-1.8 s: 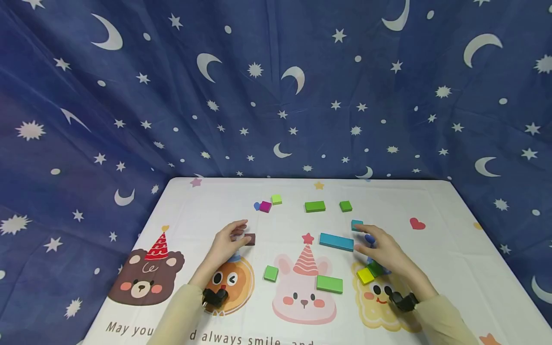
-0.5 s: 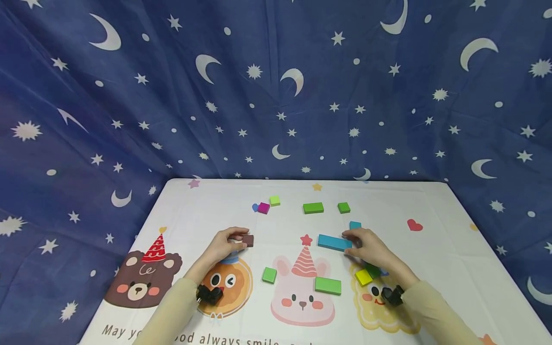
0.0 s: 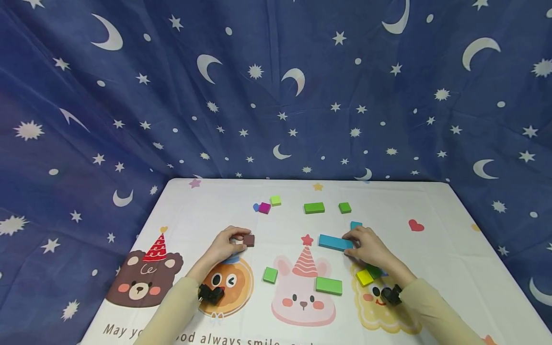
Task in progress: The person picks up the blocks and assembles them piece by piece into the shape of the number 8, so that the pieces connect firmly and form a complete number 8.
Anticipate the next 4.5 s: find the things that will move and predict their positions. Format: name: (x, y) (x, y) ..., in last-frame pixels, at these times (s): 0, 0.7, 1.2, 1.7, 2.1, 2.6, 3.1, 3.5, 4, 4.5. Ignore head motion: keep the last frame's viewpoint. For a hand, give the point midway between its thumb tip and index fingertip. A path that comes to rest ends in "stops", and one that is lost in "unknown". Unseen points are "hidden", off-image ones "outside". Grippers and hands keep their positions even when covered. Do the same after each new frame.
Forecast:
brown square block: (249, 241) (249, 240) (248, 240) (249, 240) (249, 239) (250, 238) (256, 238) (262, 238) (273, 239) (277, 240)
long blue block: (336, 243) (336, 243) (336, 243) (335, 243) (334, 243) (332, 242) (328, 241) (324, 239) (319, 237) (314, 236)
left hand: (247, 239) (247, 240) (247, 239) (247, 239) (247, 239) (249, 237) (254, 238) (261, 237) (271, 239) (275, 241)
right hand: (343, 245) (343, 246) (343, 245) (342, 245) (342, 245) (340, 244) (336, 243) (332, 240) (326, 238) (321, 236)

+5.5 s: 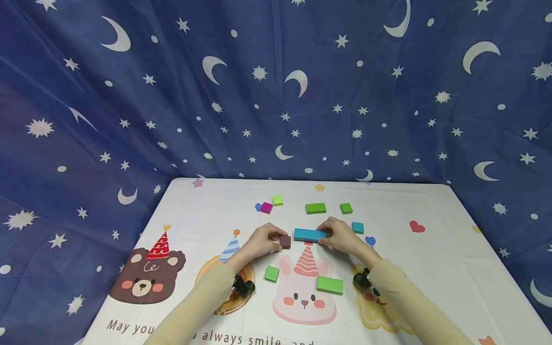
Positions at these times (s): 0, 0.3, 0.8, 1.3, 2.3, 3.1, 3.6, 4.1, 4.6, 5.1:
right hand: (317, 236) (315, 236) (314, 236) (314, 236) (318, 233) (341, 234) (361, 241) (371, 256) (370, 266) (371, 269)

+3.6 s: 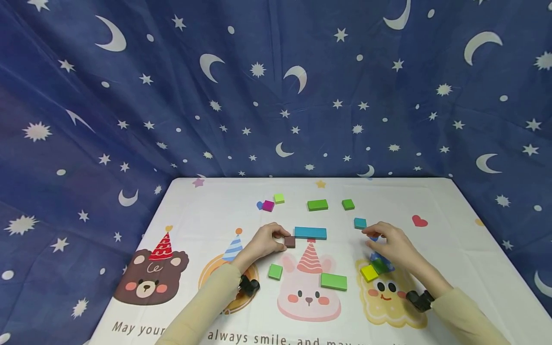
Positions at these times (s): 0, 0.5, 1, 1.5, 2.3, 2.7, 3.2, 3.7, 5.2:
green square block: (379, 266) (379, 266) (379, 266) (378, 266) (378, 266) (378, 266) (378, 265) (376, 256) (351, 244)
right hand: (364, 237) (375, 252) (373, 262) (374, 265) (376, 265) (376, 265) (376, 263) (376, 256) (350, 244)

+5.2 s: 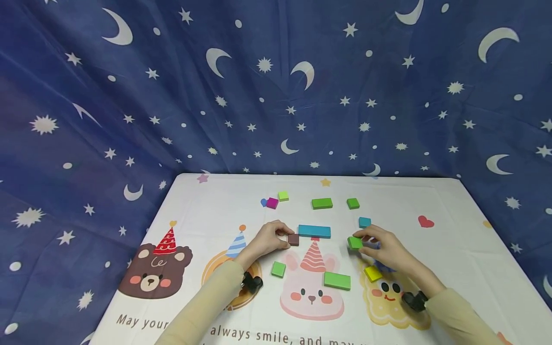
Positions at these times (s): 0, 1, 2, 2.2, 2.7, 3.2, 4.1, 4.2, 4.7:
green square block: (355, 243) (340, 240) (337, 243) stops
right hand: (355, 243) (341, 240) (337, 242) stops

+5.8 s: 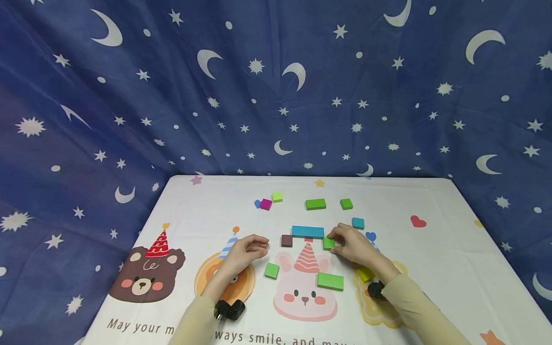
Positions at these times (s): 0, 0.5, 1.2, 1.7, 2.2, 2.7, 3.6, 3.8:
left hand: (268, 246) (271, 259) (273, 267) (272, 270) (273, 271) (272, 271) (274, 266) (278, 264)

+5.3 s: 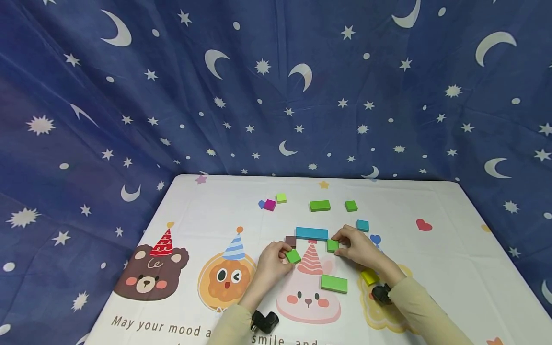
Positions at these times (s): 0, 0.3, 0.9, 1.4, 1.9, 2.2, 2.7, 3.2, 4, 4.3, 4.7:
right hand: (332, 246) (332, 246) (332, 246) (332, 246) (332, 246) (332, 246) (332, 246) (332, 246) (342, 247) (349, 251) (359, 259)

